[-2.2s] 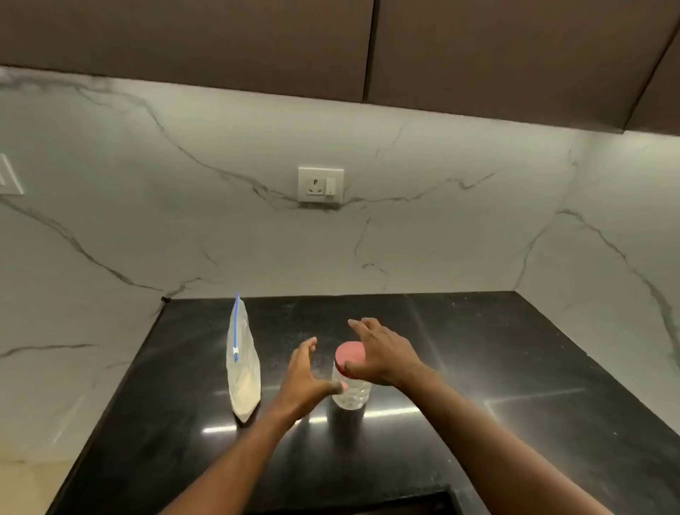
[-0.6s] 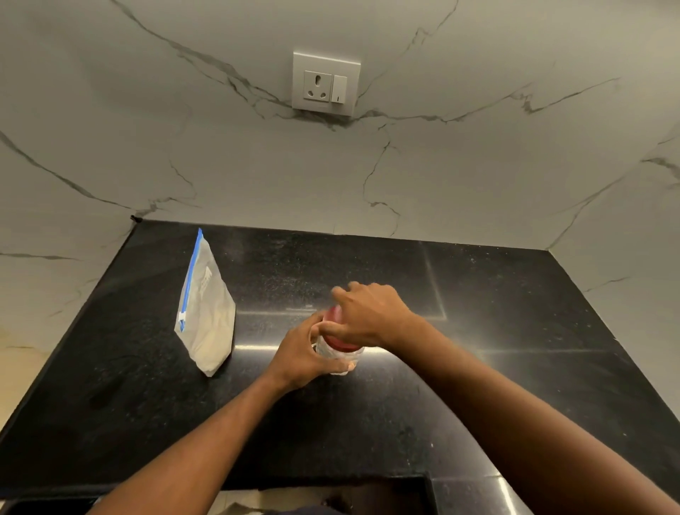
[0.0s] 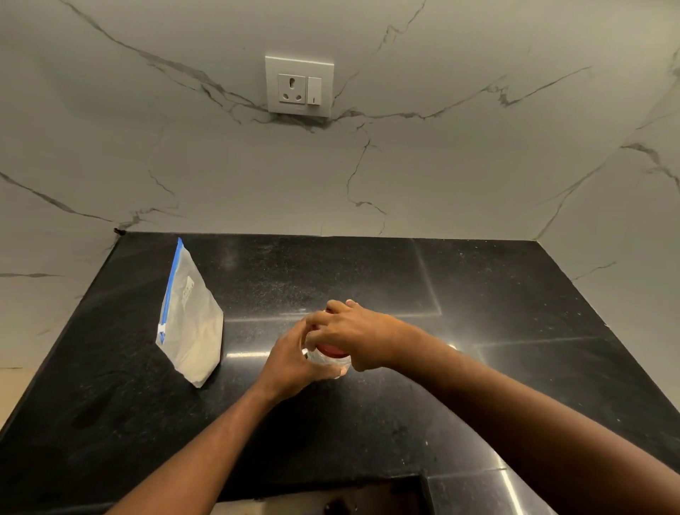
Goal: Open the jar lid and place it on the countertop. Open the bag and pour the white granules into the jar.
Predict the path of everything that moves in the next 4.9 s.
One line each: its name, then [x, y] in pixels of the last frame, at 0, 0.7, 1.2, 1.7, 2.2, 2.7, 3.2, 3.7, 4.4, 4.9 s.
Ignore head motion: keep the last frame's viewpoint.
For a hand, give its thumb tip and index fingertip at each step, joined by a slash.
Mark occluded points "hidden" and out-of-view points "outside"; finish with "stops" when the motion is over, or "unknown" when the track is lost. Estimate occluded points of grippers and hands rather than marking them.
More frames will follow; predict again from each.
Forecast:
red jar lid: [333, 346] [325, 331] [393, 320] [385, 339] stops
clear plastic bag with blue zipper: [191, 317] [191, 317] [191, 317] [191, 317] [191, 317] [193, 340] [198, 328] [191, 324] [195, 337] [198, 327]
left hand: [345, 374]/[332, 319] [346, 371]/[331, 319] [344, 361]/[326, 314] [339, 351]/[299, 290] [211, 339]/[194, 330] [153, 346]/[142, 339] [151, 353]/[144, 349] [152, 345]/[148, 346] [166, 298]/[171, 301] [135, 301]/[135, 301]
right hand: [349, 362]/[304, 341] [322, 353]/[321, 310] [374, 337]/[404, 308] [371, 351]/[398, 317] [217, 309]/[197, 296] [156, 333]/[130, 331] [193, 270]/[182, 271] [202, 246]/[188, 235] [176, 290]/[174, 297] [212, 285]/[207, 300]

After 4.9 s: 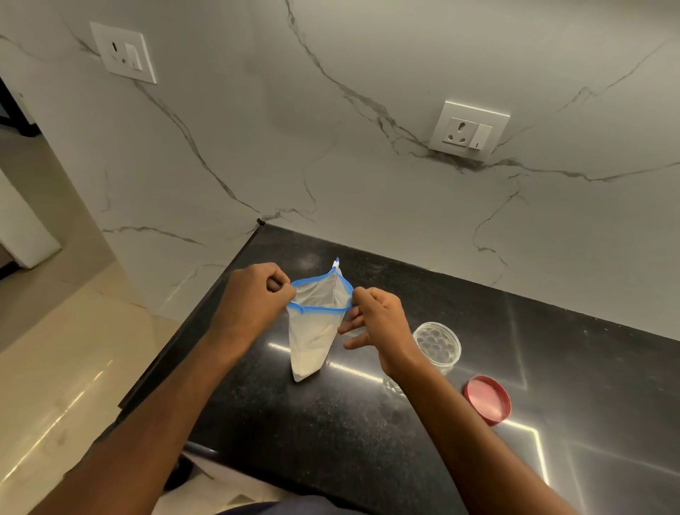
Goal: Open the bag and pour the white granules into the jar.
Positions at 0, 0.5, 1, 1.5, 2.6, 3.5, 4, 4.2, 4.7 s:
clear plastic bag with blue zipper: [316, 324] [317, 333] [402, 240] [524, 286] [523, 334] [507, 316] [508, 314] [508, 314] [496, 316]
left hand: [288, 288]/[289, 288] [362, 272]/[337, 287] [451, 184]/[430, 204] [607, 213]/[577, 239] [460, 296]/[468, 294] [441, 300]/[450, 296] [439, 302]/[450, 300] [439, 305]/[450, 302] [453, 308]/[427, 267]
right hand: [353, 293]/[344, 305] [343, 296]/[335, 303] [439, 262]/[433, 264] [591, 310]/[558, 313] [633, 325]/[622, 323] [590, 277]/[595, 277] [591, 272]/[593, 274] [589, 273]/[591, 278] [581, 284]/[584, 289]

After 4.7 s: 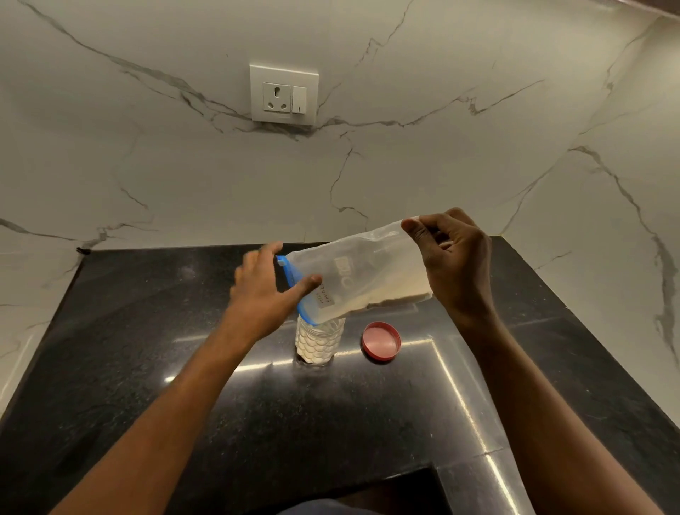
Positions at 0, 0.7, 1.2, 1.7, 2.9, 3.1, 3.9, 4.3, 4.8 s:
clear plastic bag with blue zipper: [359, 272] [372, 277] [373, 274] [363, 278] [362, 275] [364, 274] [359, 270] [361, 266] [363, 265]
left hand: [320, 279]/[287, 247] [395, 239]/[402, 241] [351, 236]/[323, 205] [309, 305]/[314, 295] [310, 306]/[313, 295] [311, 305]/[314, 295] [310, 303]/[312, 291] stops
right hand: [408, 223]/[413, 226] [407, 254]/[434, 228] [425, 265]/[419, 271] [419, 270]/[414, 275] [417, 265]/[412, 268] [419, 264]/[413, 268] [415, 257]/[411, 259] [415, 252]/[411, 253] [415, 250]/[410, 252]

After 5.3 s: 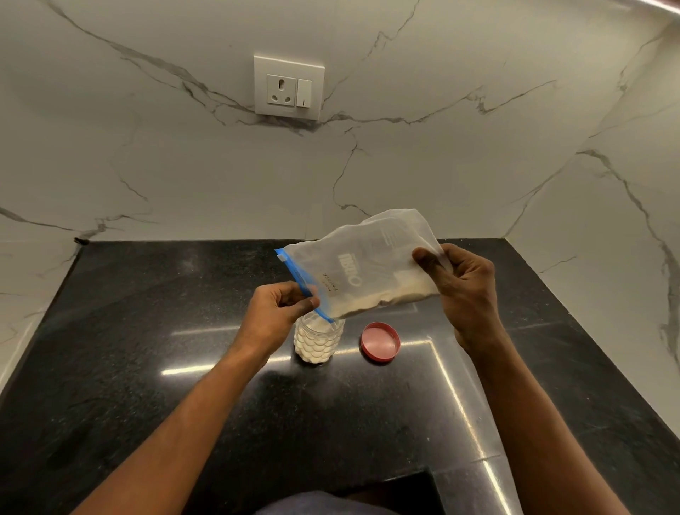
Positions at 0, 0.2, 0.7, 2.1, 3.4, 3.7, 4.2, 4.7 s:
clear plastic bag with blue zipper: [363, 264] [363, 264] [365, 264] [352, 276] [332, 270] stops
left hand: [314, 300]/[316, 288] [314, 301]/[317, 289] [316, 302]/[318, 290] [307, 310]/[307, 299] stops
right hand: [419, 251]/[413, 253] [419, 250]/[414, 252] [419, 250]/[414, 252] [403, 262]/[395, 259] [393, 284]/[390, 275] [388, 276]/[397, 274] [386, 278]/[384, 269] [389, 274]/[388, 272]

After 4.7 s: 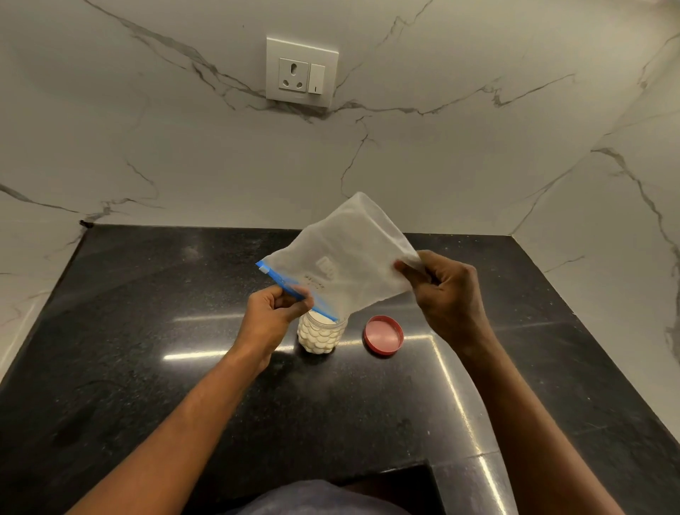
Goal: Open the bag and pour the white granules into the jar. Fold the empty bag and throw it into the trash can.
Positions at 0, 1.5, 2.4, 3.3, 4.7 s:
clear plastic bag with blue zipper: [340, 258] [415, 314] [435, 307] [390, 302] [379, 289]
left hand: [310, 301]/[308, 290] [430, 261]/[424, 239] [386, 259]/[387, 253] [371, 290]/[371, 272] [373, 287]/[357, 272]
right hand: [398, 268]/[397, 265] [455, 258]/[450, 253] [499, 252]/[495, 250] [412, 310]/[415, 289] [388, 286]/[403, 270]

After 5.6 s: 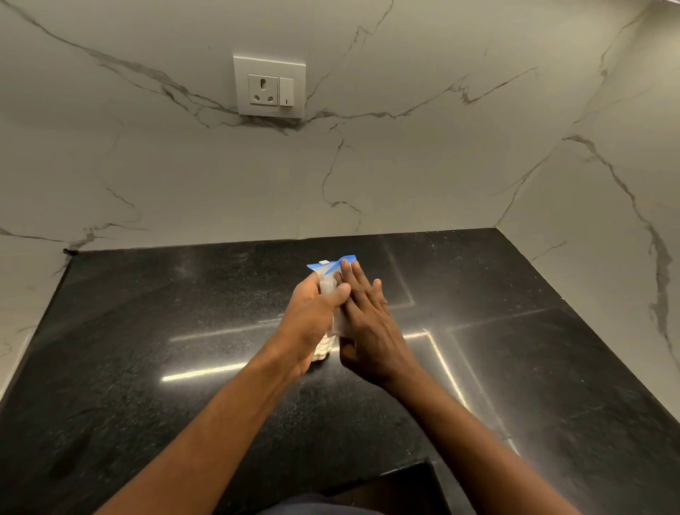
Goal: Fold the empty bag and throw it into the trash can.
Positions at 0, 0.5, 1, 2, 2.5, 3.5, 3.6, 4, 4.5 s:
clear plastic bag with blue zipper: [334, 291] [352, 304] [353, 308] [240, 377] outside outside outside outside hidden
left hand: [346, 288]/[354, 275] [342, 306]/[354, 281] [337, 297]/[342, 300] [217, 360]/[179, 347] outside outside outside outside outside
right hand: [344, 330]/[336, 276] [364, 302]/[360, 286] [378, 310]/[368, 315] [256, 392]/[251, 389] outside outside outside outside outside

